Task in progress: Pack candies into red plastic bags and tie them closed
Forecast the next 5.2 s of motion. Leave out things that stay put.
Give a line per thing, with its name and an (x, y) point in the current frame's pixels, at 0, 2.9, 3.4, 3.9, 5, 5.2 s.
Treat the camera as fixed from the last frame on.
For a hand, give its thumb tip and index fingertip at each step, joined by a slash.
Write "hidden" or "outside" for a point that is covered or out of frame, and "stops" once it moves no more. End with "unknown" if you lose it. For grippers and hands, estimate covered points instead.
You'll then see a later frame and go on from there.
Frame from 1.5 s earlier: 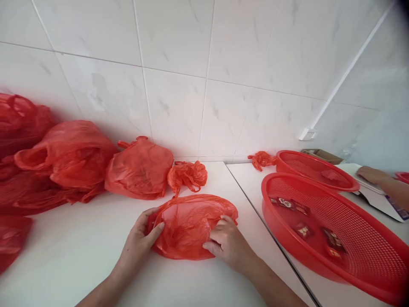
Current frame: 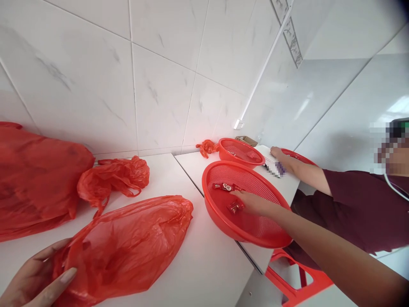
red plastic bag: hidden (127, 252) (116, 262) (112, 264) (69, 252) (44, 270)
handful of red wrapped candies: (235, 207) (127, 252) (127, 252) (127, 252) hidden hidden
handful of red wrapped candies: (224, 187) (220, 176) (138, 236) (138, 236) hidden hidden
right hand: (243, 209)/(233, 202) (220, 176)/(222, 176) (155, 220)/(152, 208) (185, 216)/(186, 208) (185, 170)/(185, 172) (189, 157)/(191, 160)

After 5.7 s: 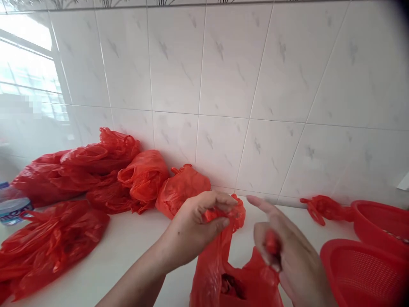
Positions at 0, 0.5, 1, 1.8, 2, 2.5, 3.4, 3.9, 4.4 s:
red plastic bag: (230, 280) (243, 287) (240, 286) (248, 289) (247, 292) (238, 277) (82, 259) stops
red plastic bag: (221, 210) (221, 210) (221, 210) (221, 210) (221, 210) (221, 210) (222, 209) (224, 239) (245, 249)
left hand: (229, 217)/(234, 205) (240, 238)/(243, 231) (232, 224)/(225, 229) outside outside outside/(246, 291) (153, 244)/(160, 224) (196, 238)/(205, 222) (209, 246)/(210, 235)
right hand: (268, 213)/(251, 203) (245, 208)/(235, 230) (238, 237)/(229, 213) (249, 224)/(238, 218) (244, 225)/(240, 220) (232, 231)/(235, 216) (230, 234)/(229, 220) (246, 247)/(245, 252) (281, 236)/(283, 234)

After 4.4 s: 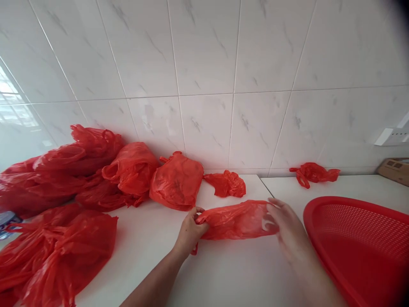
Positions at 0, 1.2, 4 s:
red plastic bag: (236, 221) (227, 264) (242, 248)
left hand: (205, 224)/(205, 215) (211, 250)/(223, 253) (206, 228)/(199, 218)
right hand: (269, 204)/(272, 202) (245, 245)/(248, 252) (384, 238)/(381, 231)

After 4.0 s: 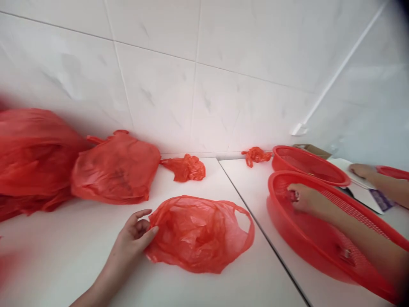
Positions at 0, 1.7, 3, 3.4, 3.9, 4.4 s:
red plastic bag: (197, 234) (196, 235) (186, 222) (182, 241) (193, 241) (193, 235)
handful of red and white wrapped candies: (295, 196) (194, 230) hidden hidden hidden hidden
left hand: (158, 222)/(151, 211) (161, 227)/(157, 216) (114, 166)/(111, 163) (163, 173)/(166, 150) (195, 197)/(203, 187) (183, 187)/(180, 195)
right hand: (292, 198)/(292, 194) (269, 193)/(277, 193) (263, 148)/(261, 148) (235, 154)/(219, 151) (200, 168)/(207, 192) (197, 194)/(198, 198)

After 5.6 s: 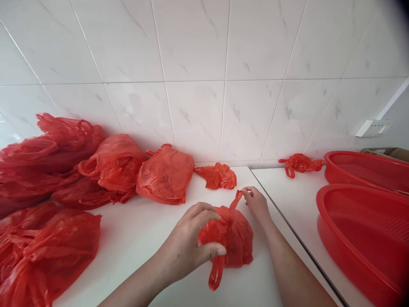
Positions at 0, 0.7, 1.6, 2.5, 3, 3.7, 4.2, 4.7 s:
red plastic bag: (229, 237) (146, 231) (101, 231) stops
red plastic bag: (218, 176) (218, 176) (245, 229) (267, 223) (259, 265) (232, 224) (250, 257) (240, 255)
left hand: (226, 254)/(224, 225) (122, 237)/(145, 217) (224, 236)/(213, 213) (213, 217)/(207, 210) (236, 241)/(238, 234) (186, 208)/(189, 207) (235, 286)/(257, 306) (220, 260)/(220, 258)
right hand: (245, 190)/(242, 190) (226, 199)/(234, 185) unknown

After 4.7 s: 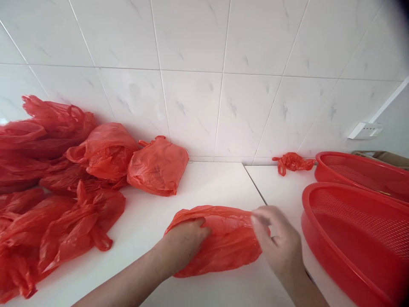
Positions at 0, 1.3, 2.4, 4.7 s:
red plastic bag: (217, 240) (227, 231) (214, 221) (219, 229)
left hand: (203, 248)/(203, 246) (195, 256)/(205, 241) (205, 227)/(216, 221) (186, 250)/(193, 253)
right hand: (253, 218)/(249, 215) (240, 238)/(231, 227) (235, 220)/(231, 212) (351, 244)/(345, 244)

